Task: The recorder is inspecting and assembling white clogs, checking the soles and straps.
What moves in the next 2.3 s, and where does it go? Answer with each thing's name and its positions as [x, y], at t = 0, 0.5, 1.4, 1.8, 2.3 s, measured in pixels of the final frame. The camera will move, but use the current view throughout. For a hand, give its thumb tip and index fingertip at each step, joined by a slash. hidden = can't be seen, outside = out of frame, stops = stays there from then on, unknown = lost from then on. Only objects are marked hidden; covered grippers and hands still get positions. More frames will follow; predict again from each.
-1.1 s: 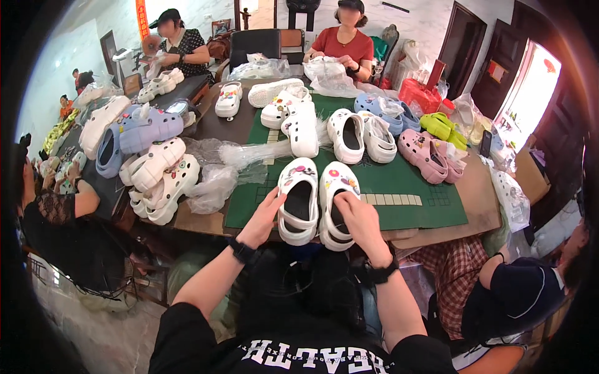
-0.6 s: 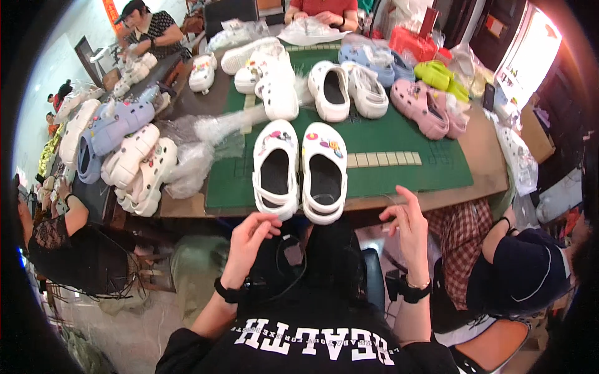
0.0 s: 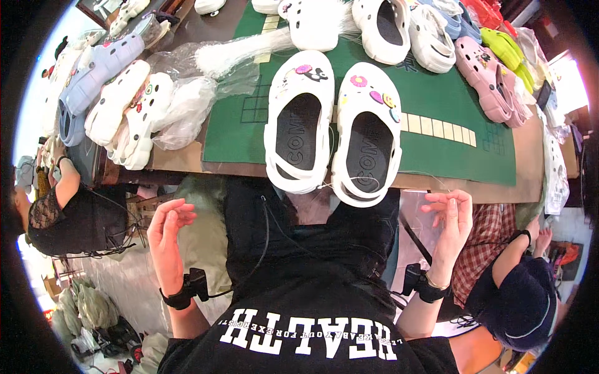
white clog with purple and black charms: [299, 122] [299, 122] [299, 122] [300, 107] [299, 120]
thin clear plastic tag fastener: [426, 178] [421, 188] [435, 205] [428, 175] [371, 154]
left hand: [173, 211]/[182, 202] [219, 201]/[230, 194] [322, 178]/[327, 147] [341, 173]/[336, 159] [334, 204]/[335, 187]
right hand: [452, 199]/[446, 196] [442, 195]/[438, 192] [447, 212]/[449, 208] [445, 181]/[445, 182] [388, 153]/[390, 151]

